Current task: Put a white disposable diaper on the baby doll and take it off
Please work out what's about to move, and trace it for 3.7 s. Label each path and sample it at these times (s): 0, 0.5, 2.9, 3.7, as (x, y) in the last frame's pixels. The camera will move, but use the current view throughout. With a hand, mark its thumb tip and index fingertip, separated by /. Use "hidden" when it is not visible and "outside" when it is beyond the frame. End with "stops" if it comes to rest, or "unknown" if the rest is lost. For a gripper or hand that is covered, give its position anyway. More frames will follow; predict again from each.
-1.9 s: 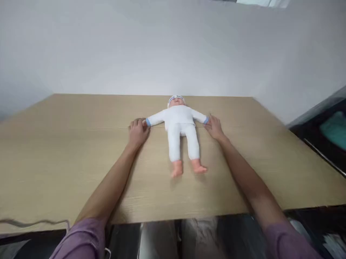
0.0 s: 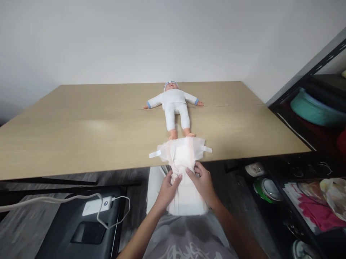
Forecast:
white disposable diaper: (183, 173) (182, 173) hidden (172, 125)
left hand: (182, 174)/(182, 170) (185, 181)/(183, 176) (178, 116)/(181, 109) (158, 132)/(165, 125)
right hand: (186, 169)/(189, 169) (179, 163)/(176, 152) unknown

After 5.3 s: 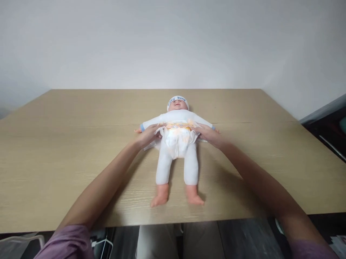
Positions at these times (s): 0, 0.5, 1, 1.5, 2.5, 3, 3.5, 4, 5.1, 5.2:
white disposable diaper: (178, 140) (181, 144) (180, 147) (178, 146) (175, 147) (176, 144) (174, 147) (178, 140) stops
left hand: (167, 124)/(165, 130) (192, 129)/(189, 126) (195, 139)/(191, 127) (191, 140)/(190, 120) (151, 130)/(145, 140) (166, 125)/(165, 126) (167, 141)/(165, 142) (179, 156)/(169, 158) (174, 153)/(166, 148) (175, 153)/(169, 151)
right hand: (191, 127)/(188, 128) (204, 139)/(208, 138) (204, 138)/(210, 143) (188, 129)/(190, 131) (164, 134)/(166, 130) (170, 127)/(167, 121) (180, 142)/(173, 138) (181, 157)/(188, 160) (186, 152)/(191, 151) (185, 153)/(189, 154)

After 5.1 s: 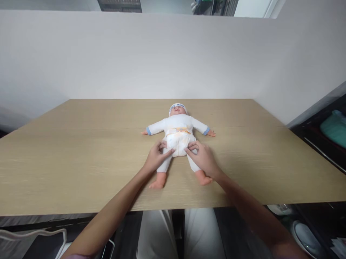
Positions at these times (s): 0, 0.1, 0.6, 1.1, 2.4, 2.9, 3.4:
baby doll in white outfit: (179, 132) (179, 132) (179, 132) (179, 133) outside outside outside
white disposable diaper: (179, 142) (179, 142) (179, 142) (179, 143) (179, 143) outside outside
left hand: (175, 149)/(168, 146) (175, 150)/(171, 149) (170, 147)/(169, 148) (163, 132)/(157, 125) outside outside outside
right hand: (185, 149)/(189, 148) (184, 150)/(187, 151) (188, 150)/(189, 149) (196, 129)/(199, 121) (213, 256)/(203, 239) outside outside

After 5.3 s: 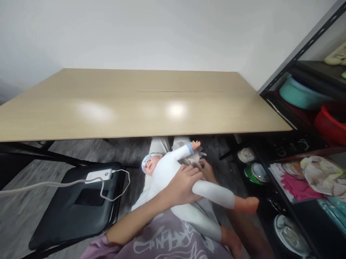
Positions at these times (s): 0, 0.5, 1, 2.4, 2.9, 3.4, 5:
baby doll in white outfit: (177, 186) (178, 187) (175, 188) (178, 132) (174, 108) (170, 91) (169, 84)
white disposable diaper: (195, 160) (182, 147) (182, 147) (182, 147) (182, 147) (182, 147) hidden
left hand: (202, 195)/(204, 182) (201, 205)/(205, 190) (183, 213)/(185, 196) (156, 120)/(150, 116) (157, 100)/(151, 99) (155, 87)/(147, 85) unknown
right hand: (196, 163)/(196, 165) (196, 161)/(205, 150) (178, 163)/(172, 158) (197, 119)/(199, 117) (190, 101)/(191, 98) (184, 88)/(186, 84) unknown

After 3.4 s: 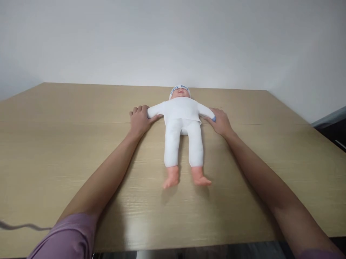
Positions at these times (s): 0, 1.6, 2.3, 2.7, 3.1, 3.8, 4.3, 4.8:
baby doll in white outfit: (182, 119) (186, 120) (186, 120) (186, 120) (186, 120) (184, 118) (181, 108) (182, 115)
white disposable diaper: (208, 255) hidden outside outside (195, 234) (191, 225) (185, 187) (181, 157)

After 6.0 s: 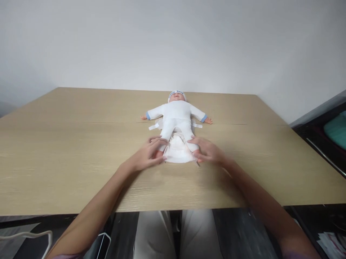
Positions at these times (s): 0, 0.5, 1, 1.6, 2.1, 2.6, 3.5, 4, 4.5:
white disposable diaper: (178, 147) (178, 133) (177, 128) (178, 143) (180, 147) (179, 148) stops
left hand: (166, 158)/(169, 147) (166, 129)/(165, 131) (169, 111)/(169, 117) (166, 124)/(166, 121) (194, 139)/(190, 129) (194, 141)/(190, 129) (158, 146)/(153, 142) (159, 130)/(152, 139) (167, 130)/(165, 131)
right hand: (193, 155)/(187, 143) (191, 130)/(191, 135) (186, 116)/(184, 118) (204, 142)/(206, 141) (202, 145)/(208, 146) (201, 132)/(203, 137) (174, 135)/(172, 135) (164, 139)/(165, 131) (173, 132)/(168, 124)

